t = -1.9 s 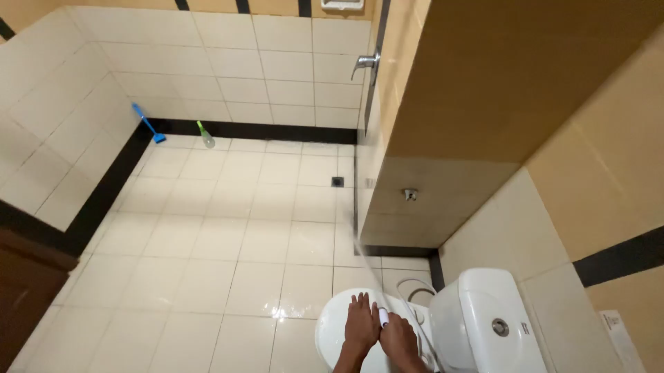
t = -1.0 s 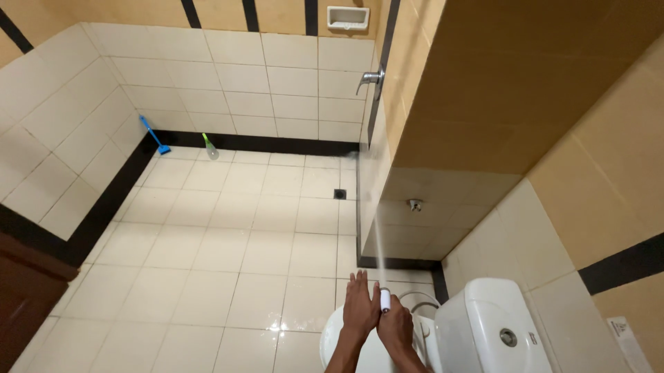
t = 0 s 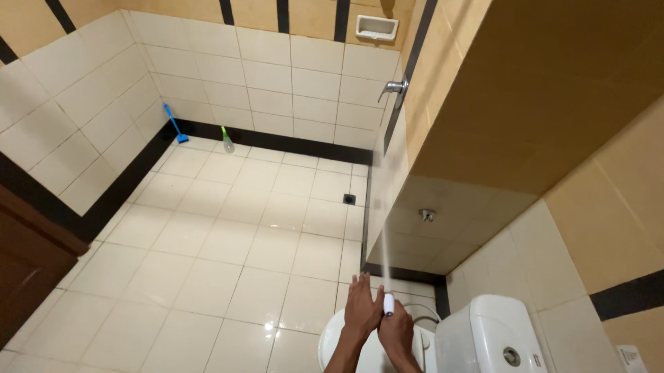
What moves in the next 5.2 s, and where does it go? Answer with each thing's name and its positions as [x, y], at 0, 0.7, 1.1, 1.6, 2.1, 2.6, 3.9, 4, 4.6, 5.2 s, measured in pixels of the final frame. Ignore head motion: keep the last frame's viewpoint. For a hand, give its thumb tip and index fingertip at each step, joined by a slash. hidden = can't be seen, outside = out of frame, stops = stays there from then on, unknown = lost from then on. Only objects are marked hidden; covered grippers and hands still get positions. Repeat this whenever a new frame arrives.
white handheld bidet sprayer: [389, 304] [387, 310] [382, 313] [377, 325] [377, 322] [381, 320] [382, 319] [382, 318] [385, 321] [388, 317]
left hand: [382, 288]/[366, 273] [379, 295]/[364, 284] [375, 299]/[360, 288] [369, 314]/[357, 306] [368, 310]/[357, 300] [371, 307]/[360, 297] [373, 307]/[361, 297] [373, 307]/[361, 296] [376, 308]/[363, 296] [377, 303]/[364, 292]
right hand: [383, 306]/[385, 311] [380, 312]/[385, 318] [379, 316]/[382, 320] [373, 330]/[378, 335] [375, 326]/[378, 331] [378, 325]/[381, 327] [378, 322]/[380, 325] [378, 321]/[380, 322] [379, 321]/[384, 323] [382, 317]/[386, 316]

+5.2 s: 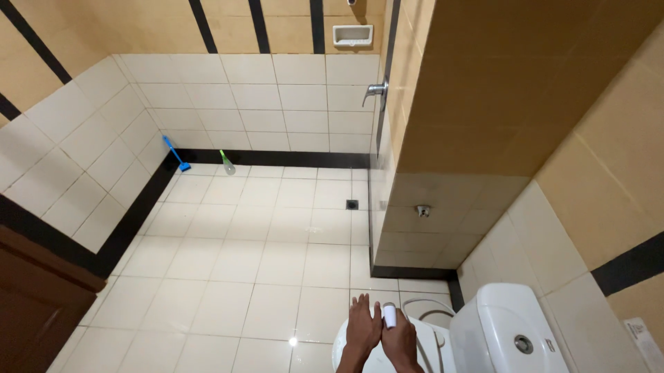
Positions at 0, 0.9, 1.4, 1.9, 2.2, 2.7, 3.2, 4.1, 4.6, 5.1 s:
white handheld bidet sprayer: [390, 316] [386, 312] [386, 315] [383, 315] [367, 315] [372, 316] [383, 317] [381, 315] [382, 314] [375, 309]
left hand: [378, 304]/[365, 294] [374, 301]/[361, 291] [376, 301]/[363, 290] [371, 300]/[360, 290] [355, 303]/[345, 293] [360, 303]/[349, 293] [373, 301]/[361, 289] [370, 300]/[361, 289] [370, 299]/[359, 287] [364, 298]/[355, 285]
right hand: [384, 317]/[388, 316] [379, 313]/[385, 312] [380, 315]/[384, 316] [377, 315]/[381, 315] [360, 316]/[365, 317] [367, 318]/[370, 316] [377, 317]/[380, 315] [376, 315]/[377, 313] [375, 313]/[378, 309] [367, 309]/[373, 311]

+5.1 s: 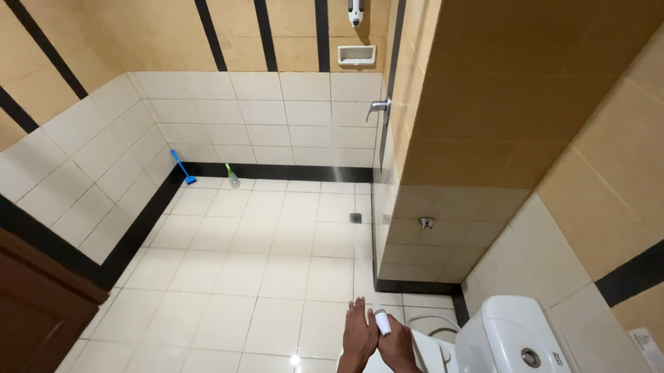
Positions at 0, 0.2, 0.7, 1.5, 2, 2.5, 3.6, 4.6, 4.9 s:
white handheld bidet sprayer: [383, 323] [380, 320] [373, 322] [362, 330] [333, 358] outside [346, 367] [325, 370] [331, 372]
left hand: [371, 311]/[362, 298] [367, 307]/[357, 294] [361, 312]/[351, 299] [353, 330]/[340, 315] [324, 364]/[306, 355] outside outside outside outside
right hand: [374, 323]/[380, 325] [372, 320]/[377, 319] [365, 323]/[371, 326] [360, 340]/[365, 340] [334, 365]/[339, 366] outside outside outside outside

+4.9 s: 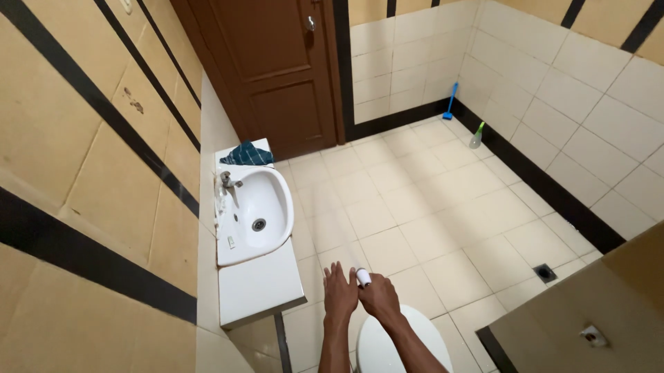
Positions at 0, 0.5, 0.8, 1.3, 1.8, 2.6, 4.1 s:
white handheld bidet sprayer: [363, 278] [379, 283] [381, 288] [367, 302] [369, 306] [400, 301] [381, 318]
left hand: [353, 270]/[337, 263] [368, 274]/[353, 262] [369, 279]/[354, 265] [354, 293]/[339, 283] [357, 297]/[342, 288] [388, 293]/[374, 282] [370, 312]/[355, 304]
right hand: [358, 285]/[364, 292] [373, 290]/[381, 298] [375, 298]/[382, 303] [363, 312]/[371, 314] [364, 316]/[375, 321] [392, 309]/[404, 315] [374, 322]/[388, 329]

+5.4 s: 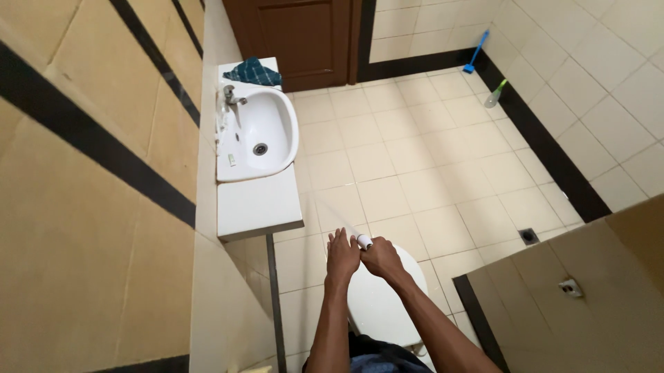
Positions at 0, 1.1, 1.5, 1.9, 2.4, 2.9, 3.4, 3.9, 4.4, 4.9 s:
white handheld bidet sprayer: [364, 242] [442, 240] [447, 246] [444, 245] [435, 248] [434, 249] [437, 250] stops
left hand: [353, 236]/[342, 228] [436, 228]/[426, 218] [443, 233]/[433, 220] [439, 227]/[428, 211] [430, 226]/[418, 209] [429, 226]/[418, 211] [431, 229]/[420, 213] stops
right hand: [356, 247]/[368, 259] [431, 241]/[434, 254] [437, 245]/[439, 258] [435, 242]/[438, 257] [424, 243]/[429, 255] [424, 245]/[427, 255] [427, 245]/[429, 258] stops

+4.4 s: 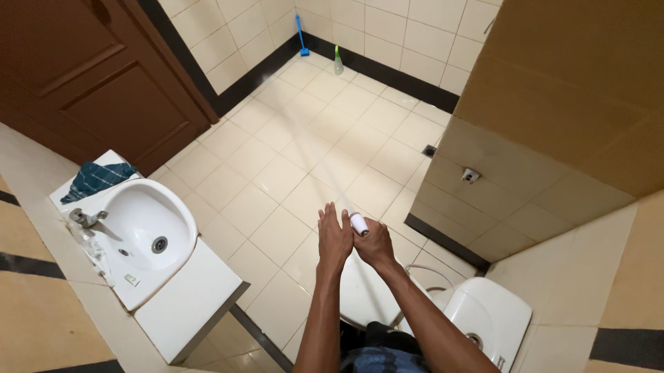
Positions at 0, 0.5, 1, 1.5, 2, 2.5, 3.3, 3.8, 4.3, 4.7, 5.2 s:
right hand: [347, 227]/[359, 235] [348, 226]/[359, 236] [349, 226]/[360, 235] [356, 226]/[363, 235] [358, 225]/[365, 232] [354, 223]/[362, 232] [346, 228]/[358, 239] [354, 229]/[362, 237] [360, 227]/[365, 235] [364, 226]/[370, 233] [353, 229]/[360, 235]

